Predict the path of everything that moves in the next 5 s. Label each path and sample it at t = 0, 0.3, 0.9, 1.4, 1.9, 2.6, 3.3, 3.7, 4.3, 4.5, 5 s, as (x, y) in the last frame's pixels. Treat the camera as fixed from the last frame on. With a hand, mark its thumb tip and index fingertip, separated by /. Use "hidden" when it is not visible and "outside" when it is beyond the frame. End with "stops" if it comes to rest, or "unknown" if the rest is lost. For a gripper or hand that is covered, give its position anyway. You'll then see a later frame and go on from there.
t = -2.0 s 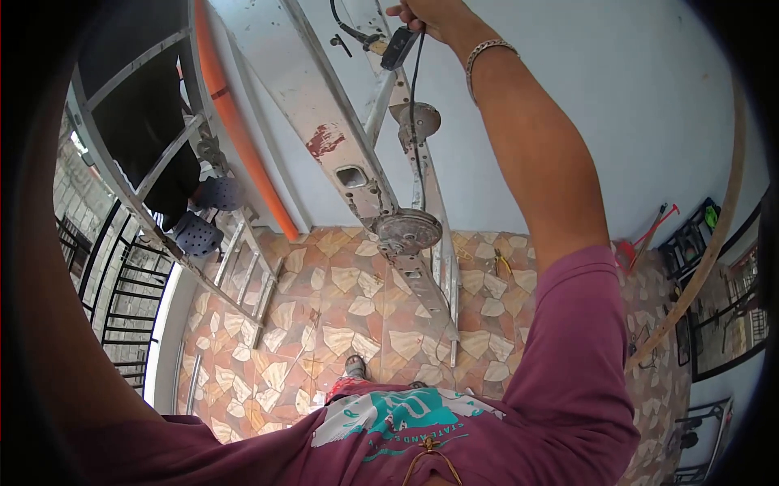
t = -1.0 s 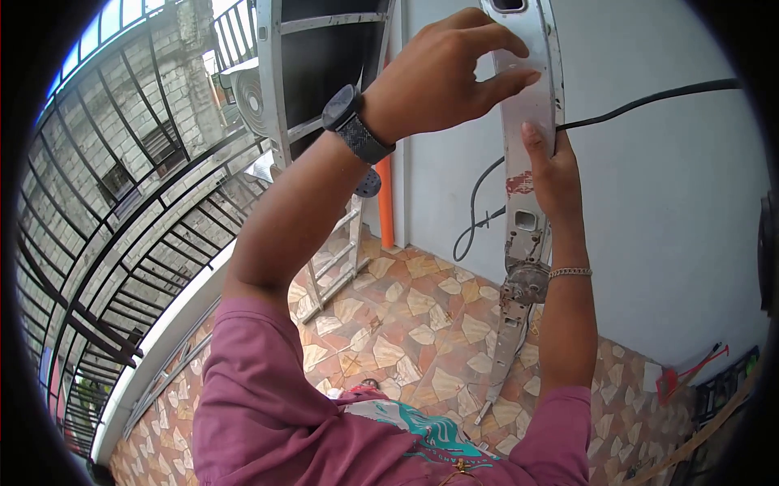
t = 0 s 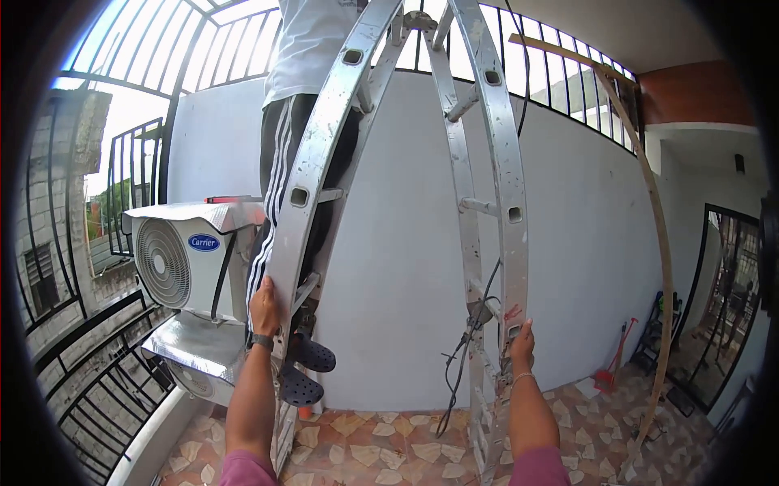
left hand: (266, 278)/(271, 297) (264, 280)/(274, 296) (255, 272)/(257, 279) (256, 272)/(254, 262) (255, 273)/(252, 261) (258, 270)/(259, 278) (263, 269)/(267, 287) (266, 274)/(272, 291) (260, 275)/(262, 282) (261, 275)/(263, 280) (263, 275)/(267, 288)
right hand: (528, 320)/(520, 324) (507, 380)/(517, 372) outside outside outside outside outside (509, 314)/(537, 300) (502, 306)/(525, 302) stops

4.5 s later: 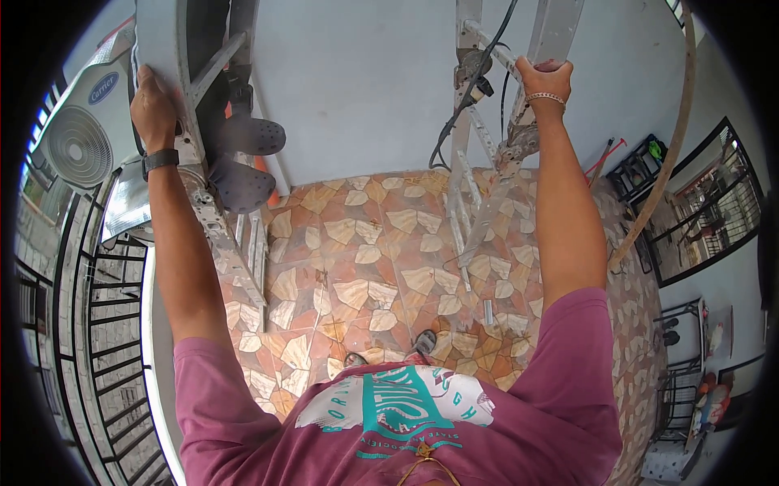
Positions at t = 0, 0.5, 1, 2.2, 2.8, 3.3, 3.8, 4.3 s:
left hand: (145, 71)/(158, 76) (146, 69)/(163, 82) (152, 65)/(164, 71) (154, 68)/(165, 65) (146, 70)/(168, 81) (151, 77)/(165, 81) (151, 80)/(166, 83) (155, 82)/(170, 87)

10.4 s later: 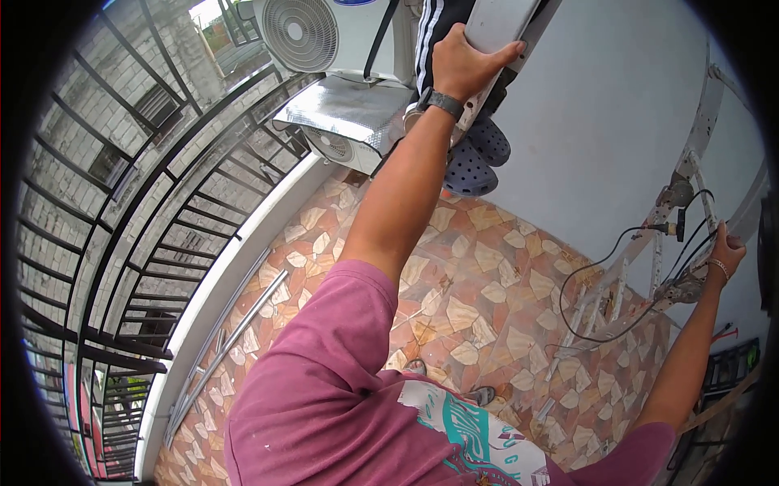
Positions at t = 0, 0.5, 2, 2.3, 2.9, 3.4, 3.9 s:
left hand: (517, 52)/(473, 41) (519, 52)/(473, 43) (510, 50)/(468, 42) (500, 50)/(456, 39) (491, 54)/(447, 37) (486, 50)/(442, 37) (484, 50)/(440, 38)
right hand: (719, 219)/(728, 236) (719, 218)/(726, 235) (714, 214)/(724, 230) (710, 209)/(721, 224) stops

